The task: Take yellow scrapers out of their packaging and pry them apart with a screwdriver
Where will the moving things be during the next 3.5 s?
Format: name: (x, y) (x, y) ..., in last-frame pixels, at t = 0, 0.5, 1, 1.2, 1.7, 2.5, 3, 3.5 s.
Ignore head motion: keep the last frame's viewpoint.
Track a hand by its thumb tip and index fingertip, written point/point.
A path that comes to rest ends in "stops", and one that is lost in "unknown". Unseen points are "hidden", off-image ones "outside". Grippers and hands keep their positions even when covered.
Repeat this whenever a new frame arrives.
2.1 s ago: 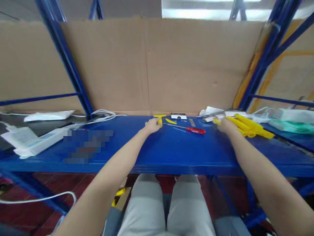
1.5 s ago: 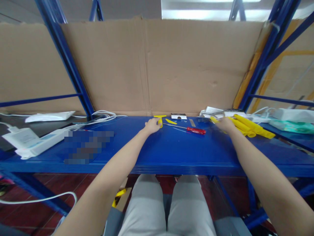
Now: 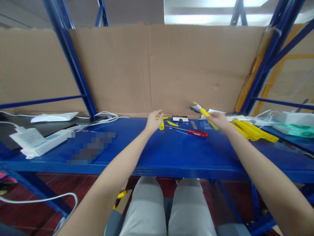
yellow long-handled scraper: (207, 115) (181, 113) (176, 117) (176, 118) (176, 120) (178, 122) stops
black and white packaging card: (197, 109) (171, 107) (172, 110) (174, 111) (175, 116) stops
left hand: (162, 114)/(163, 111) (156, 105)/(159, 104) (162, 109)/(163, 108) (164, 112)/(164, 108) (172, 126)/(176, 123) (163, 110)/(168, 111) (168, 114)/(167, 112) (172, 120)/(172, 117)
right hand: (205, 117)/(204, 116) (181, 116)/(178, 112) (178, 124)/(178, 114) (177, 124)/(179, 113) (176, 125)/(180, 112) (180, 114)/(183, 117) stops

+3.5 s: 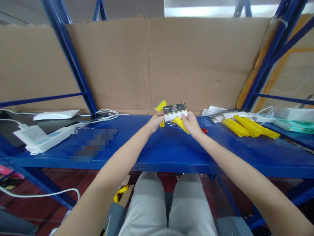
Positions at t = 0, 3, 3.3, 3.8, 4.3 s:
yellow long-handled scraper: (177, 120) hidden (151, 119) stops
black and white packaging card: (175, 111) (176, 105) (183, 106) (180, 114) (179, 114)
right hand: (180, 112)/(183, 116) (183, 106)/(184, 111) (191, 105)/(191, 101) (185, 112)/(183, 112) (185, 115)/(183, 116)

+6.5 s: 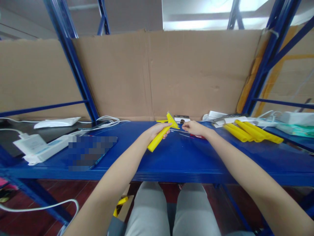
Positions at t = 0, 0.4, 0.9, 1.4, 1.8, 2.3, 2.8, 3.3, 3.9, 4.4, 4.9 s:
yellow long-handled scraper: (161, 135) (159, 134) (153, 135) stops
red-handled screwdriver: (192, 135) (193, 134) (196, 126) (194, 127) (194, 127) (194, 127) (193, 127) stops
left hand: (171, 124)/(171, 127) (167, 126)/(167, 126) (160, 127)/(161, 127) (160, 127)/(160, 127) (161, 127)/(161, 127) (161, 128)/(161, 127) (160, 127)/(161, 126) (160, 128)/(162, 126) (161, 127)/(162, 126) (160, 128)/(161, 126) (160, 124)/(160, 125)
right hand: (183, 128)/(181, 131) (191, 136)/(192, 137) (197, 128)/(197, 128) (193, 129)/(193, 128) (193, 130)/(193, 129) (193, 130)/(194, 129) (192, 129)/(192, 127) stops

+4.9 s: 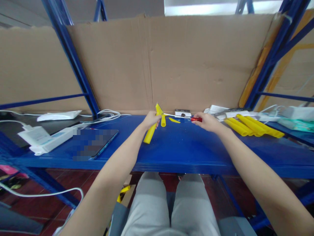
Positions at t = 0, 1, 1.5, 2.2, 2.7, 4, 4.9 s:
yellow long-handled scraper: (153, 127) (150, 120) (151, 120) (151, 120) (151, 120) (155, 114) (155, 114)
red-handled screwdriver: (193, 119) (189, 117) (191, 115) (190, 118) (189, 118) (187, 122) (187, 123)
left hand: (160, 117)/(160, 119) (156, 110)/(158, 111) (157, 109)/(158, 110) (158, 111)/(160, 108) (158, 112)/(160, 108) (158, 112)/(161, 105) (158, 113)/(160, 103)
right hand: (193, 121)/(193, 120) (189, 119)/(189, 119) (192, 117)/(191, 115) (188, 120)/(190, 118) (187, 120)/(188, 121) (184, 126)/(188, 125) (183, 126)/(188, 124)

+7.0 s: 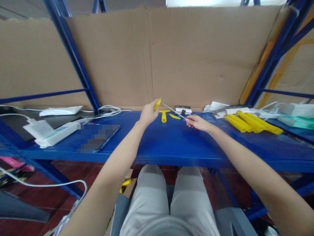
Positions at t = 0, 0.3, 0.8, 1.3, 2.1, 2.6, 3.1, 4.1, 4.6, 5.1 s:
yellow long-handled scraper: (155, 109) (155, 110) (155, 109) (155, 109) (155, 109) (155, 109) (154, 108) (152, 109) (148, 112) (148, 112)
left hand: (157, 108)/(160, 99) (158, 108)/(160, 99) (157, 108)/(160, 99) (157, 108)/(160, 99) (157, 108)/(160, 99) (157, 108)/(160, 99) (156, 107)/(159, 99) (155, 108)/(157, 102) (155, 108)/(157, 99) (154, 108)/(155, 108)

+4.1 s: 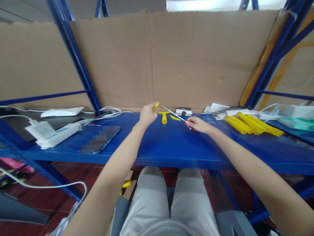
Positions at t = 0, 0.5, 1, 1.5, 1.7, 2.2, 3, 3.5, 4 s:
yellow long-handled scraper: (153, 110) (149, 113) (149, 113) (149, 113) (150, 112) (152, 112) (153, 112) (153, 112) (149, 126)
left hand: (156, 109)/(158, 103) (155, 109)/(158, 100) (155, 110)/(156, 109) (155, 110)/(156, 110) (156, 111)/(156, 110) (155, 114)/(157, 116) (156, 114)/(157, 115) (156, 115)/(157, 116) (157, 121)/(159, 120)
right hand: (185, 122)/(187, 125) (183, 122)/(186, 123) (183, 123)/(187, 124) (182, 124)/(187, 124) (183, 123)/(186, 126) (183, 126)/(187, 127) (184, 127)/(188, 129) (185, 127)/(188, 129) (188, 127)/(190, 129)

